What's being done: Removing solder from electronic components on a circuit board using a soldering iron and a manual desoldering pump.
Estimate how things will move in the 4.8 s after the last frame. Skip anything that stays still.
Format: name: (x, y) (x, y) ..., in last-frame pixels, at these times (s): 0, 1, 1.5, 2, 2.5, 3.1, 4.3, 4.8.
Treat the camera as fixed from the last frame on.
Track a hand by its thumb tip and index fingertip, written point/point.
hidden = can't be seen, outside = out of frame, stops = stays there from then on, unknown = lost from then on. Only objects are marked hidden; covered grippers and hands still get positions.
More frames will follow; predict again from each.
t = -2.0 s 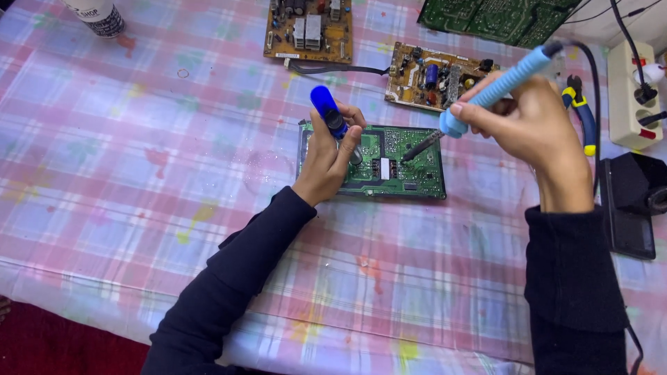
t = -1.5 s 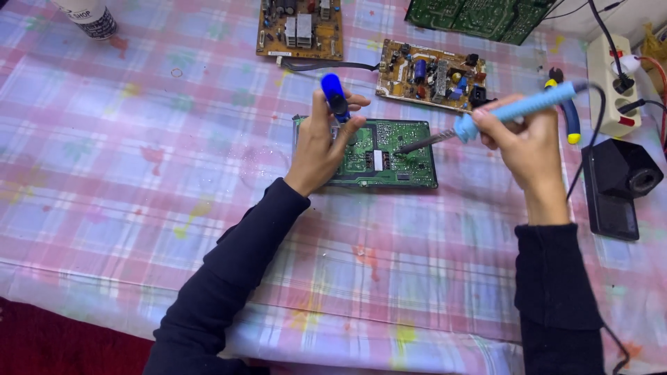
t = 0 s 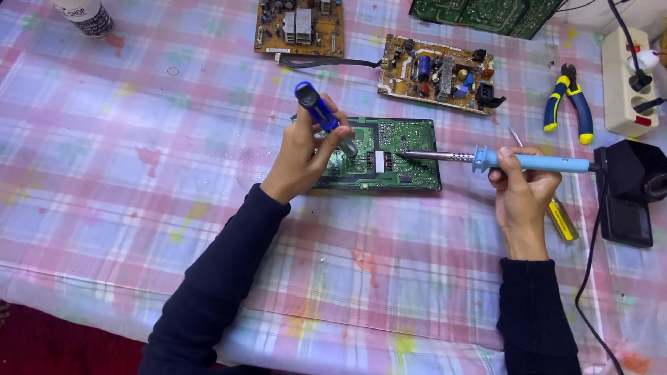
light blue soldering iron: (492, 159) (484, 142) (492, 156) (491, 157) (468, 139) (493, 159) stops
blue desoldering pump: (327, 120) (327, 118) (327, 117) (327, 118) (326, 119) (326, 119) (305, 117) (329, 131)
left hand: (345, 127)/(336, 110) (346, 128)/(336, 108) (347, 129)/(338, 110) (347, 128)/(338, 112) (347, 130)/(337, 112) (347, 130)/(339, 113) (316, 111)/(316, 103) (351, 139)/(343, 126)
right hand: (501, 149)/(508, 158) (492, 124)/(498, 136) (503, 144)/(511, 154) (502, 145)/(507, 154) (468, 123)/(477, 130) (508, 146)/(514, 159) (517, 145)/(522, 164) (512, 148)/(515, 163)

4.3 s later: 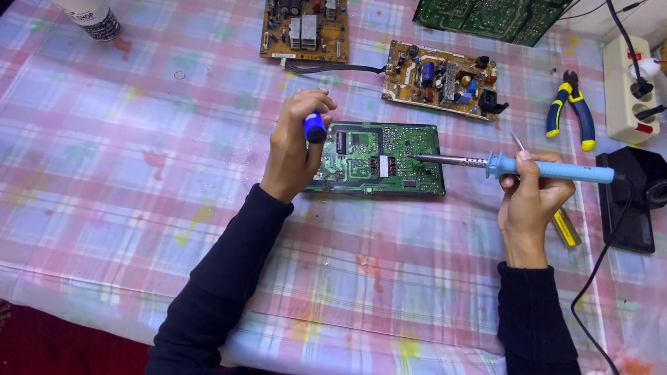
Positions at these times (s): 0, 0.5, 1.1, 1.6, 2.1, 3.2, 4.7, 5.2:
light blue soldering iron: (504, 166) (501, 168) (540, 159) (504, 165) (496, 172) (497, 169) (500, 169) (510, 165)
blue desoldering pump: (315, 124) (337, 138) (336, 139) (335, 138) (339, 138) stops
left hand: (325, 118)/(325, 110) (359, 145)/(351, 133) (355, 142)/(348, 130) (354, 142)/(345, 128) (361, 145)/(355, 135) stops
right hand: (521, 153)/(526, 172) (516, 155)/(520, 170) (567, 150)/(562, 163) (525, 155)/(524, 170) (510, 158)/(514, 174) (511, 157)/(513, 171) (515, 157)/(519, 169) (527, 153)/(527, 168)

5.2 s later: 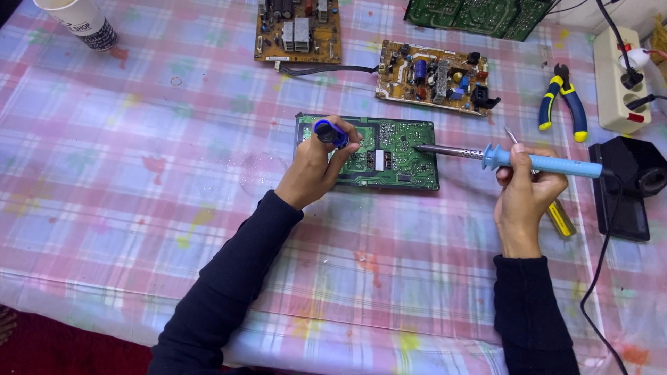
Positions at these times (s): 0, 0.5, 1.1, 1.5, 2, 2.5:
light blue soldering iron: (501, 158) (489, 166) (462, 144) (482, 183) (444, 224) (457, 196)
blue desoldering pump: (336, 135) (344, 140) (343, 142) (345, 144) stops
left hand: (354, 145)/(347, 133) (364, 153)/(357, 139) (363, 155)/(355, 139) (363, 158)/(358, 141) (365, 156)/(358, 141) (368, 155)/(361, 140)
right hand: (517, 145)/(518, 160) (503, 150)/(507, 165) (466, 122)/(476, 135) (497, 173)/(504, 185) (443, 232)/(452, 228) (464, 188)/(476, 202)

